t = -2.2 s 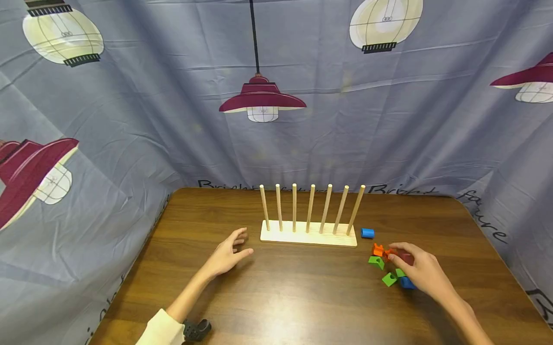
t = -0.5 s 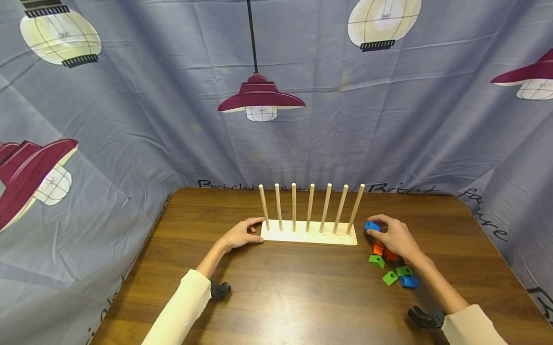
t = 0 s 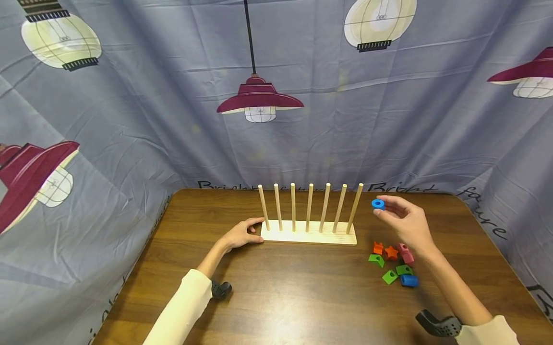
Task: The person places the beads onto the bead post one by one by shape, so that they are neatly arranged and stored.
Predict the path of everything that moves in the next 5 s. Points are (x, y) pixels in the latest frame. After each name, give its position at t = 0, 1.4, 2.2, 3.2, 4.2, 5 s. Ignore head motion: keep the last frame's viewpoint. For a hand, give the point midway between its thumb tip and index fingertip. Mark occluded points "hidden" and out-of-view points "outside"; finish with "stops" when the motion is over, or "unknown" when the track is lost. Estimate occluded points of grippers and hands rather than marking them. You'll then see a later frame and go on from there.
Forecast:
blue cylindrical bead: (378, 204) (262, 178) (259, 184) (265, 212) (269, 226) (268, 226)
right hand: (383, 205) (265, 178) (262, 185) (268, 212) (275, 225) (354, 253)

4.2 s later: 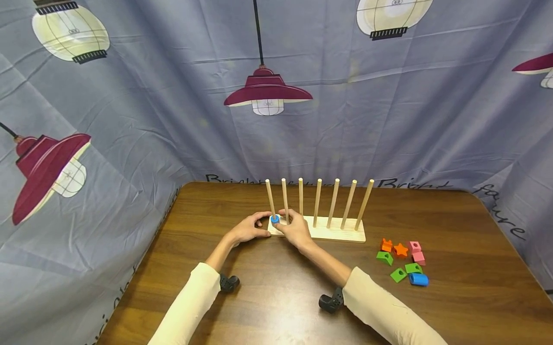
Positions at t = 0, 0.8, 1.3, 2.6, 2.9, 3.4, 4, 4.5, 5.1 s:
blue cylindrical bead: (419, 279) (419, 279) (419, 279) (419, 283) (405, 266) (348, 228) (292, 191) (273, 176) (269, 173)
right hand: (282, 219) (362, 250) (420, 275) (424, 284) (409, 269) (352, 231) (294, 194) (275, 177) (271, 175)

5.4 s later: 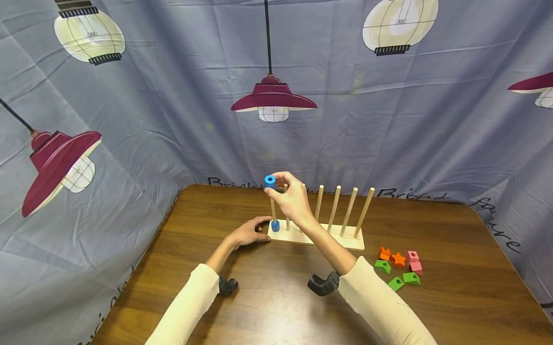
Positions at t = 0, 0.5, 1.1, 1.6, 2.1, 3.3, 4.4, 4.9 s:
blue cylindrical bead: (270, 182) (271, 196) (274, 221) stops
green triangular bead: (411, 278) (411, 278) (411, 278) (411, 278) (411, 278) (411, 278) (410, 277) (409, 263)
right hand: (273, 185) (275, 197) (278, 222) (289, 227) (334, 239) (422, 283) (417, 279) (418, 264)

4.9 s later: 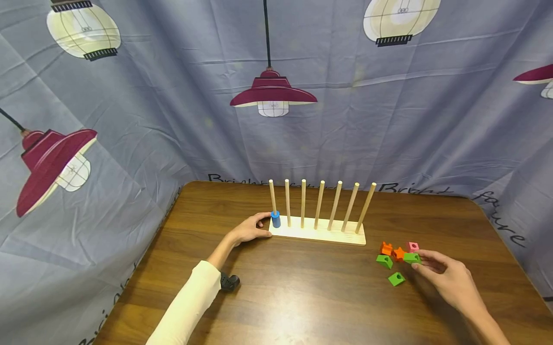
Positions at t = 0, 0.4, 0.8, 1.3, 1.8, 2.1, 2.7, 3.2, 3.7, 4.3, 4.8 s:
green triangular bead: (411, 258) (382, 231) (340, 206) (302, 184) (288, 175) (285, 178) (286, 179) (286, 180) (287, 185) (289, 213) (288, 224)
right hand: (420, 259) (391, 233) (348, 208) (309, 184) (295, 177) (290, 179) (292, 180) (291, 181) (291, 186) (294, 214) (297, 220)

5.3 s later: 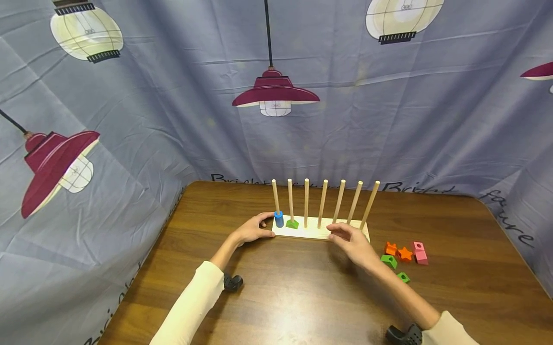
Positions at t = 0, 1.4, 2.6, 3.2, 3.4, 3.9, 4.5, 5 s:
green triangular bead: (404, 278) (400, 279) (359, 244) (314, 198) (305, 188) (291, 176) (289, 184) (290, 201)
right hand: (334, 233) (405, 279) (367, 246) (321, 199) (311, 189) (296, 177) (295, 183) (296, 201)

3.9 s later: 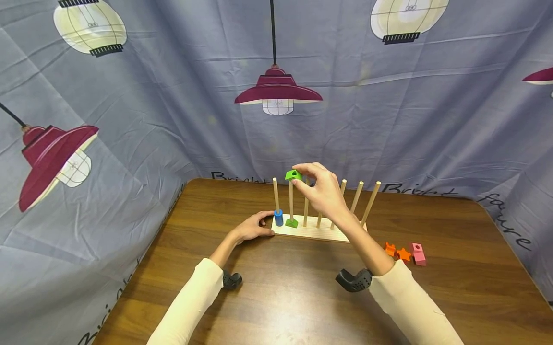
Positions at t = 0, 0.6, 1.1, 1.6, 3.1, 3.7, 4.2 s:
green triangular bead: (293, 174) (291, 183) (291, 201) (291, 219) stops
green triangular bead: (388, 260) (388, 260) (388, 260) (388, 260) (387, 260) (385, 261) (369, 244)
right hand: (298, 176) (296, 182) (297, 201) (298, 220) (397, 263) (393, 264) (378, 247)

